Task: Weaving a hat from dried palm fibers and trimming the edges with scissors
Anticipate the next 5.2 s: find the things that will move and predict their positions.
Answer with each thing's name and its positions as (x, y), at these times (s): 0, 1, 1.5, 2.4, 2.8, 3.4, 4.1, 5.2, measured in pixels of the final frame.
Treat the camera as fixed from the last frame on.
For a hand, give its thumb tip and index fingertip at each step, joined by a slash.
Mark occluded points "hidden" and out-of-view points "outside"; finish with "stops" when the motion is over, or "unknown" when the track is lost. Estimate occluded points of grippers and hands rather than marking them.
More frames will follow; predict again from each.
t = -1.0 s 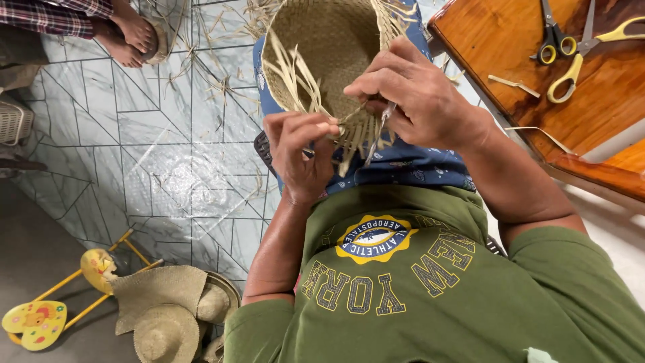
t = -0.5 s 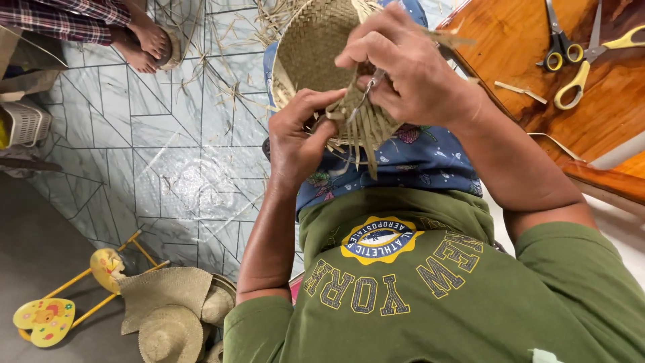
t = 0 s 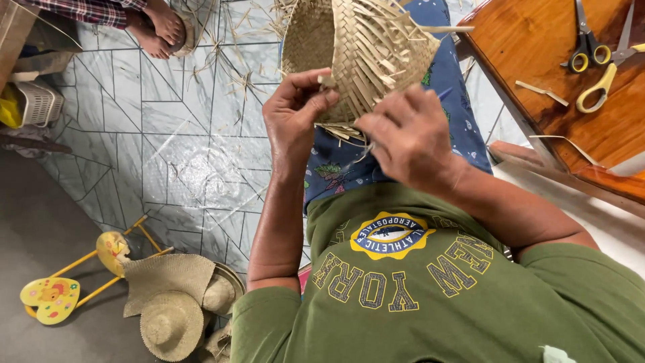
unfinished woven palm hat: (353, 58) (349, 57) (345, 52) (325, 56) (326, 58) (330, 53) (337, 51) (331, 51)
thin metal weaving tool: (363, 153) (353, 158) (374, 156) (369, 123) (357, 133) (366, 132) (364, 133) (375, 99)
left hand: (337, 94)/(324, 74) (318, 82)/(305, 53) (314, 66)/(319, 80) (297, 66)/(315, 76) (295, 67)/(306, 92) (341, 108)/(329, 90) (344, 86)/(335, 81) (311, 72)/(324, 67)
right hand: (368, 124)/(363, 124) (350, 145)/(355, 141) (371, 142)/(383, 141) (340, 118)/(359, 121) (334, 128)/(348, 134) (345, 136)/(352, 138) (348, 135)/(354, 137) (355, 110)/(350, 108)

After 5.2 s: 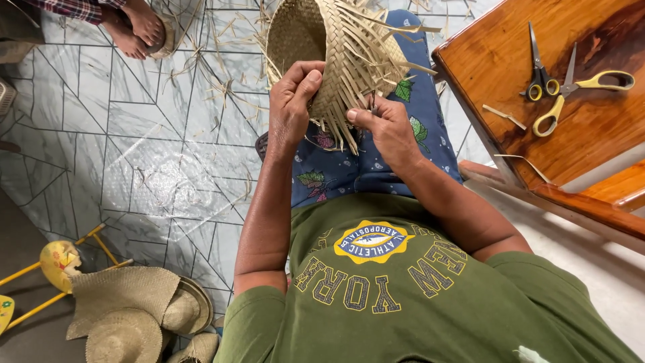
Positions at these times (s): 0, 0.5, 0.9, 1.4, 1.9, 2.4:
thin metal weaving tool: (373, 107) (375, 117) (371, 109) (363, 119) (373, 100) (363, 115)
left hand: (315, 76)/(327, 72) (322, 81)/(324, 71) (330, 87)/(331, 78) (330, 82)/(325, 81) (329, 83)/(331, 78) (340, 77)/(334, 77)
right hand: (353, 116)/(348, 114) (363, 132)/(345, 103) (341, 116)/(351, 105) (343, 133)/(343, 120) (354, 115)/(350, 111) (347, 119)/(346, 120)

